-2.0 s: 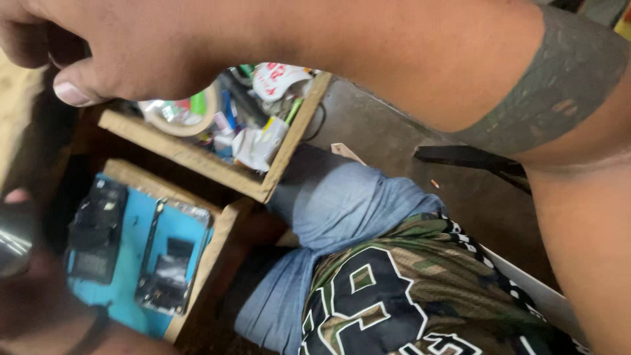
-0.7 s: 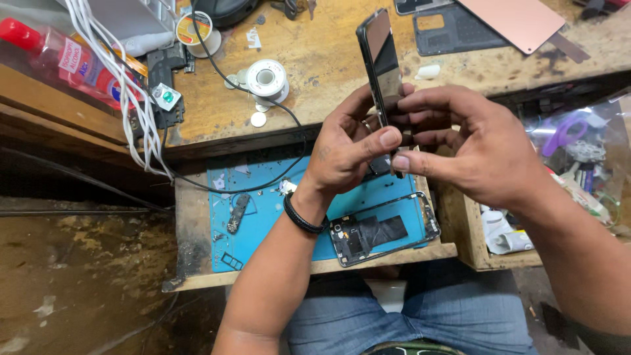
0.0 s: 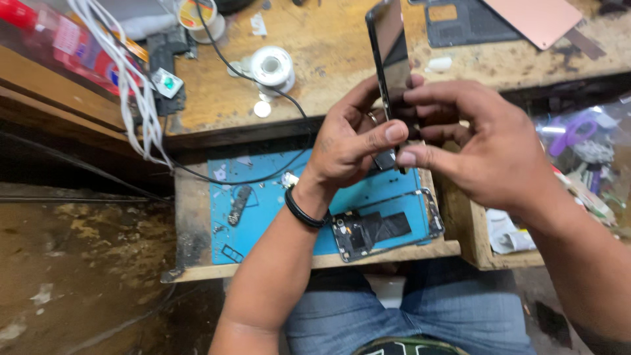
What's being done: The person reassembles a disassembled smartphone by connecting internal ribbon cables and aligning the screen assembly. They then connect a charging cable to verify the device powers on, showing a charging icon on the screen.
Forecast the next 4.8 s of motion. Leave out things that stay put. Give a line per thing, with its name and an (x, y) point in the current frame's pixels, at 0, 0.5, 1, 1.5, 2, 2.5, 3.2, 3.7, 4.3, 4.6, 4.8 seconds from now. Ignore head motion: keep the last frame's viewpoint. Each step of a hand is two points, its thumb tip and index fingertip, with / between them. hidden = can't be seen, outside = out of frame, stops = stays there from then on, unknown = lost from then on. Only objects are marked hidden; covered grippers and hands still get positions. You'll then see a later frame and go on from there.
opened Oppo smartphone: (394, 79) (384, 78) (362, 78) (377, 83) (350, 80) (299, 76) (352, 65) (431, 79) (417, 100) (415, 102) (411, 102)
black phone midframe: (385, 226) (385, 226) (385, 226) (385, 226) (390, 226) (436, 127) (391, 10) (391, 10) hidden hidden hidden
left hand: (398, 131)/(405, 80) (376, 117)/(405, 75) (333, 83)/(392, 72) (330, 86)/(385, 74) (304, 80)/(365, 65) (249, 93)/(324, 50) (344, 101)/(371, 53) (431, 124)/(397, 73) (414, 118)/(426, 108) (414, 120)/(424, 111) (412, 119)/(421, 112)
right hand: (406, 156)/(410, 98) (403, 153)/(404, 104) (389, 141)/(379, 115) (417, 148)/(426, 119) (420, 200)/(419, 191) (491, 95)/(498, 85) outside (445, 142)/(450, 105) (463, 162)/(460, 149) (459, 165)/(456, 154) (452, 167)/(450, 155)

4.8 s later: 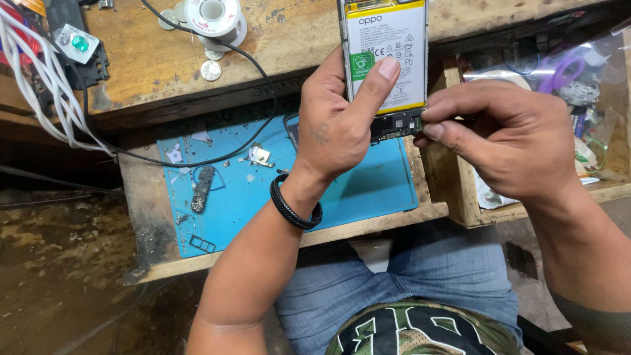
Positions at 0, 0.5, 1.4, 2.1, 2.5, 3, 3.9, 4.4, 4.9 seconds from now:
opened Oppo smartphone: (385, 43) (379, 48) (387, 59) (383, 53) (380, 55) (383, 52) (384, 54) (389, 58) (375, 51)
left hand: (389, 68)/(398, 56) (386, 74)/(388, 59) (395, 90)/(391, 73) (389, 84)/(392, 69) (386, 83)/(392, 70) (385, 78)/(393, 67) (388, 80)/(393, 66) (393, 85)/(396, 70) (378, 74)/(387, 65)
right hand: (436, 126)/(433, 111) (427, 118)/(437, 101) (431, 112)/(433, 94) (427, 117)/(431, 97) (423, 117)/(429, 99) (422, 120)/(405, 98) (425, 119)/(410, 83) (425, 117)/(412, 94) (424, 118)/(406, 93)

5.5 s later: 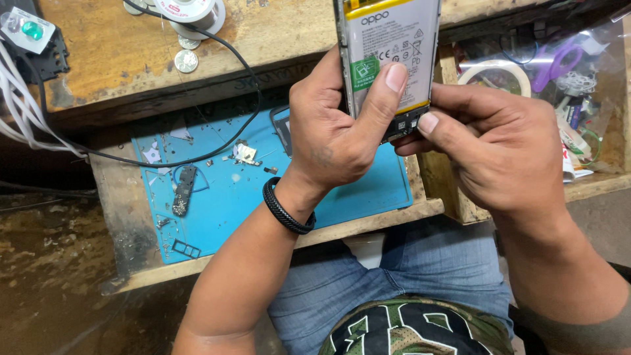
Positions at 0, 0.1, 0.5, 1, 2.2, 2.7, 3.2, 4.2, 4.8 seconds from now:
opened Oppo smartphone: (388, 47) (388, 47) (390, 48) (393, 49) (382, 51) (384, 56) (397, 63) (381, 50) (389, 53)
left hand: (397, 79)/(395, 59) (396, 78)/(394, 58) (396, 80)/(396, 62) (397, 80)/(399, 64) (390, 82)/(388, 66) (392, 87)/(391, 68) (403, 92)/(401, 76) (391, 78)/(393, 66) (396, 80)/(395, 65)
right hand: (427, 114)/(412, 90) (427, 112)/(412, 88) (425, 118)/(417, 100) (432, 118)/(419, 99) (435, 119)/(429, 101) (437, 122)/(434, 108) (438, 123)/(440, 112) (437, 119)/(434, 109) (436, 117)/(438, 102)

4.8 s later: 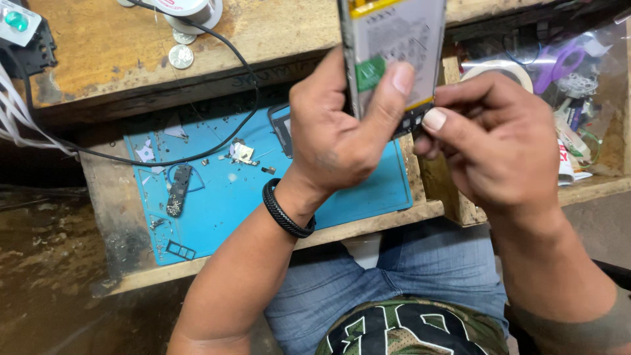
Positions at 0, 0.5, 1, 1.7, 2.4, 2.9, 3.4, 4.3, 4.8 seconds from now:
opened Oppo smartphone: (393, 44) (380, 49) (383, 52) (386, 52) (384, 53) (383, 53) (387, 49) (367, 8) (353, 1)
left hand: (402, 73)/(400, 57) (376, 67)/(389, 59) (338, 68)/(373, 40) (332, 69)/(389, 50) (330, 67)/(395, 59) (333, 67)/(395, 47) (342, 64)/(398, 44) (370, 55)/(400, 6) (354, 50)/outside
right hand: (440, 113)/(442, 97) (442, 114)/(441, 101) (449, 105)/(440, 103) (456, 107)/(443, 107) (457, 112)/(445, 110) (454, 113)/(447, 110) (455, 118)/(452, 106) outside outside

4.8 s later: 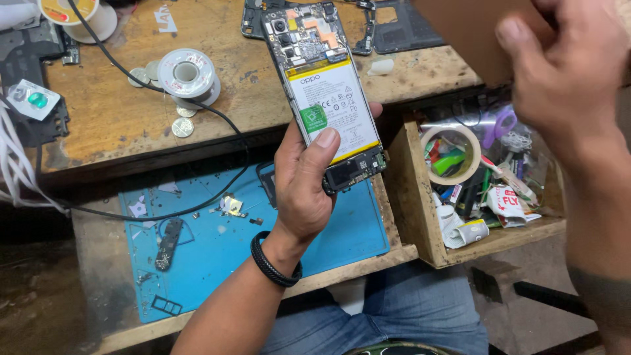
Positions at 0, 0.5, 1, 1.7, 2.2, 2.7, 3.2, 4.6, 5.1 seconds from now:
opened Oppo smartphone: (323, 97) (328, 92) (331, 95) (355, 109) (363, 113) (362, 115) (368, 115) (364, 118) (366, 126)
copper-backed screen panel: (483, 30) (507, 128) (518, 105) (451, 81) stops
left hand: (326, 132)/(350, 93) (324, 135)/(346, 95) (332, 137)/(349, 99) (362, 153)/(364, 115) (369, 158)/(367, 116) (368, 158)/(363, 122) (373, 160)/(347, 110) (363, 160)/(364, 128) (367, 171)/(348, 123)
right hand: (514, 39)/(523, 24) (547, 154)/(546, 144) (539, 138)/(544, 117) (430, 160)/(422, 147) (425, 174)/(421, 160) (420, 171)/(416, 162) (413, 170)/(414, 158) (411, 173)/(407, 142) (406, 171)/(409, 148)

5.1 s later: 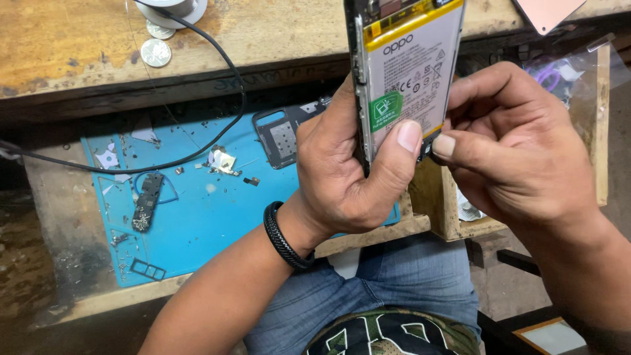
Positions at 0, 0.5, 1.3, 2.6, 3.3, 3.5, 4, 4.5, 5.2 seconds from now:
opened Oppo smartphone: (406, 69) (376, 48) (392, 54) (372, 56) (385, 63) (385, 64) (393, 68) (375, 59) (383, 62)
left hand: (404, 131)/(388, 61) (386, 101)/(395, 60) (400, 106)/(401, 73) (381, 81)/(398, 77) (398, 96)/(402, 87) (401, 97)/(405, 87) (400, 101)/(405, 91) (385, 85)/(398, 79) (385, 89)/(402, 84)
right hand: (444, 135)/(451, 105) (441, 128)/(438, 99) (447, 118)/(450, 87) (453, 135)/(430, 100) (448, 136)/(438, 125) (448, 135)/(438, 127) (440, 135)/(438, 133) (456, 142)/(450, 118) (465, 147)/(460, 128)

